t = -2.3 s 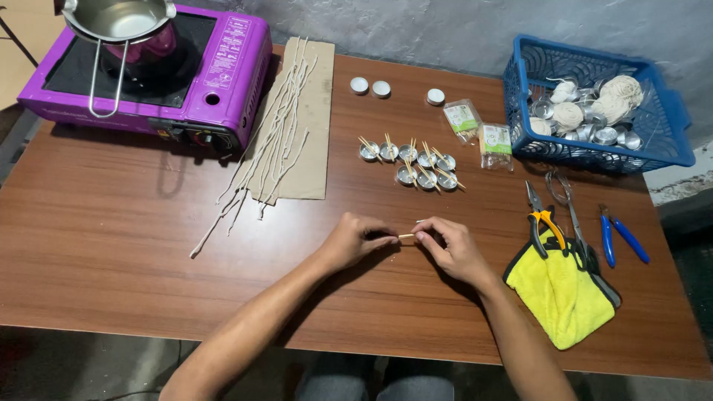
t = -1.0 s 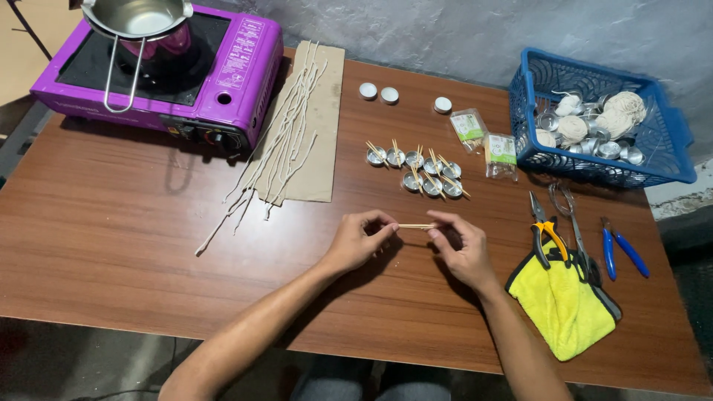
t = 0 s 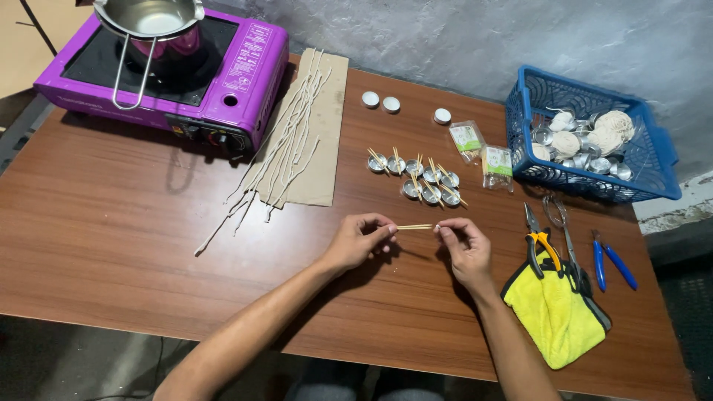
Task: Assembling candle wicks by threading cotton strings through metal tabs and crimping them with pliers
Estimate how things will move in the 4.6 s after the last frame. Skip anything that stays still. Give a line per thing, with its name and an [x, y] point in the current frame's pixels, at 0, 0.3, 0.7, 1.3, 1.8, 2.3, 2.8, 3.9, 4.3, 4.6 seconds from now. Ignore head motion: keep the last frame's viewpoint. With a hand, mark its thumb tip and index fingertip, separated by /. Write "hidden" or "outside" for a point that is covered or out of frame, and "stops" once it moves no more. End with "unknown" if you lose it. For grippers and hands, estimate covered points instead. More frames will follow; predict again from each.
short white wick piece: [436, 228] [432, 230] [425, 233] [413, 240] [438, 224] [431, 233] [421, 236] [411, 240] stops
right hand: [442, 229]/[438, 225] [435, 232]/[432, 228] [426, 236]/[422, 232] [418, 243]/[413, 235] [446, 228]/[446, 223] [433, 236]/[438, 233] [427, 240]/[426, 239] [419, 244]/[413, 239] stops

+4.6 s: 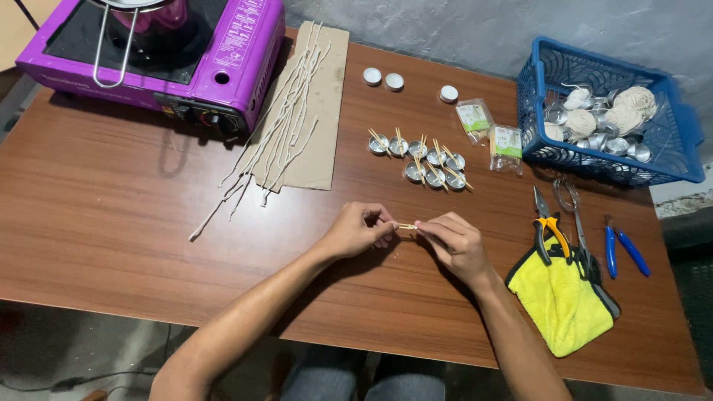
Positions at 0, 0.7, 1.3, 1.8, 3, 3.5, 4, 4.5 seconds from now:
left hand: [393, 225]/[395, 227] [397, 233]/[403, 223] [398, 238]/[401, 234] [399, 241]/[402, 237] [397, 235]/[397, 235] stops

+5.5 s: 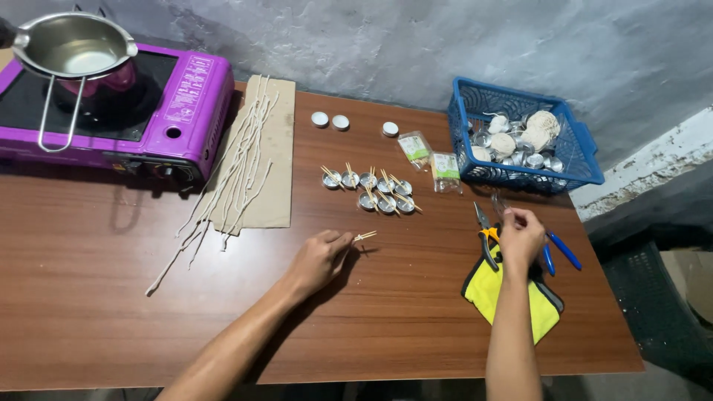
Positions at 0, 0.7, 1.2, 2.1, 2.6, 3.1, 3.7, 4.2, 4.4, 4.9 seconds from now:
pair of wooden toothpicks: [362, 236] [364, 237] [369, 245] [359, 233] [360, 235] [363, 239] [371, 249] stops
short white wick piece: [359, 237] [361, 239] [366, 245] [356, 234] [357, 236] [359, 241] [367, 249] stops
coil of thin wire: [500, 207] [379, 272] [371, 285] [415, 259] hidden hidden [412, 240] [416, 245] [414, 244] [421, 234]
right hand: [507, 212]/[510, 211] [407, 241]/[403, 229] [387, 257]/[383, 243] [443, 225]/[442, 210] [434, 241]/[437, 243] [424, 240]/[422, 241] [393, 259]/[389, 254] [409, 244]/[408, 236] [409, 246]/[421, 227] [412, 241]/[414, 232]

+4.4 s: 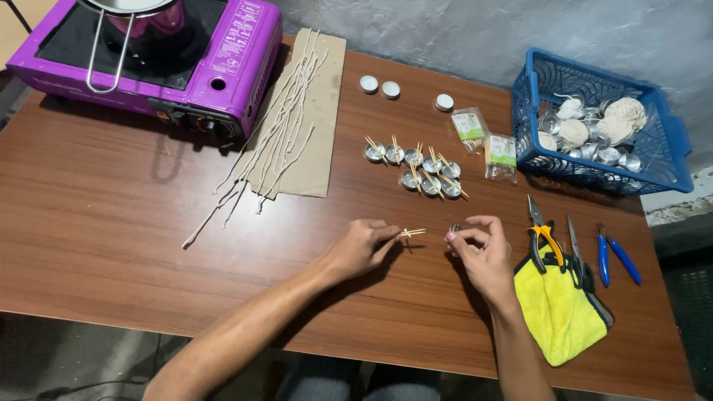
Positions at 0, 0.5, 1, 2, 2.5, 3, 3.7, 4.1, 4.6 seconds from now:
coil of thin wire: [458, 234] [467, 225] [469, 224] [454, 245] [463, 240] [459, 243] [458, 242] [449, 247] [454, 250]
left hand: [402, 239]/[407, 238] [400, 240]/[405, 238] [401, 242]/[407, 240] [403, 247]/[405, 249] [403, 251]/[404, 250] [404, 249]/[406, 254] [404, 247]/[413, 245] [407, 248]/[412, 251] [405, 247]/[405, 253]
right hand: [452, 235]/[467, 217] [456, 231]/[458, 221] [466, 229]/[464, 219] [428, 245]/[431, 238] [426, 249]/[422, 239] [425, 251]/[417, 240] [419, 252]/[413, 240] [425, 249]/[428, 236] [434, 243]/[432, 238]

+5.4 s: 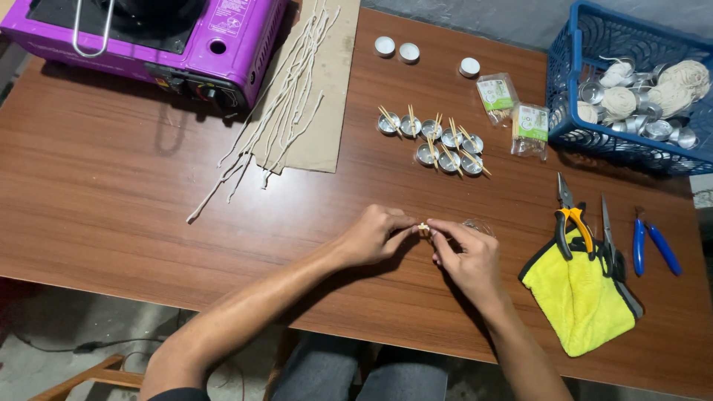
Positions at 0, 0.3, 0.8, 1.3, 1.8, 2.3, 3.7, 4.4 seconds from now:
pair of wooden toothpicks: [423, 227] [422, 226] [422, 225] [422, 226] [421, 228] [422, 232] [423, 248] [429, 241]
short white wick piece: [423, 227] [422, 226] hidden hidden hidden hidden [423, 248] [425, 240]
left hand: [414, 230]/[423, 230] [414, 228]/[424, 225] [415, 223]/[423, 228] [415, 226]/[426, 225] [414, 229]/[427, 232] [413, 235]/[425, 237] [410, 244]/[416, 253] [411, 236]/[420, 241]
right hand: [438, 231]/[429, 224] [434, 232]/[425, 225] [435, 236]/[422, 224] [429, 232]/[424, 223] [431, 233]/[428, 226] [429, 235]/[427, 231] [434, 254]/[428, 245] [427, 252]/[427, 237]

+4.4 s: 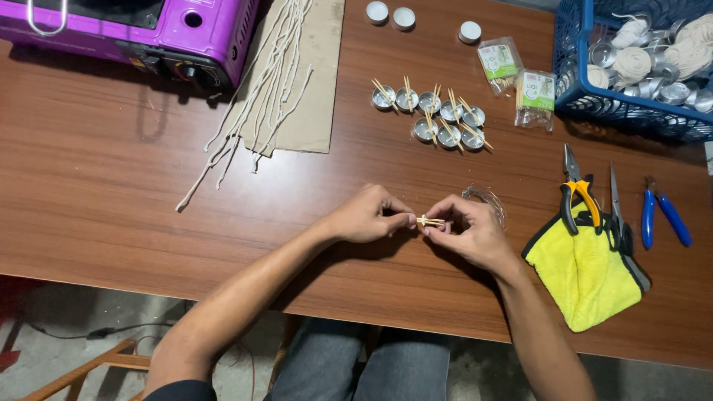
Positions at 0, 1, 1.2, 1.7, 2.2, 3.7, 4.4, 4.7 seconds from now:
pair of wooden toothpicks: [428, 222] [428, 218] [427, 219] [423, 219] [423, 210] stops
short white wick piece: [423, 221] [422, 217] [423, 218] [423, 218] [423, 209] stops
coil of thin wire: [485, 206] [493, 219] [492, 218] [493, 221] [485, 206] hidden hidden hidden
left hand: [409, 217]/[419, 222] [410, 217]/[420, 225] [411, 217]/[420, 223] [412, 218]/[422, 222] [415, 212]/[422, 217] [411, 209]/[417, 216] [414, 207]/[410, 218] [406, 216]/[409, 209]
right hand: [427, 233]/[426, 218] [424, 226]/[427, 203] [426, 227]/[433, 200] [426, 222]/[434, 205] [428, 214]/[426, 214] [427, 214]/[430, 198] [431, 211]/[430, 206] [433, 210]/[431, 206]

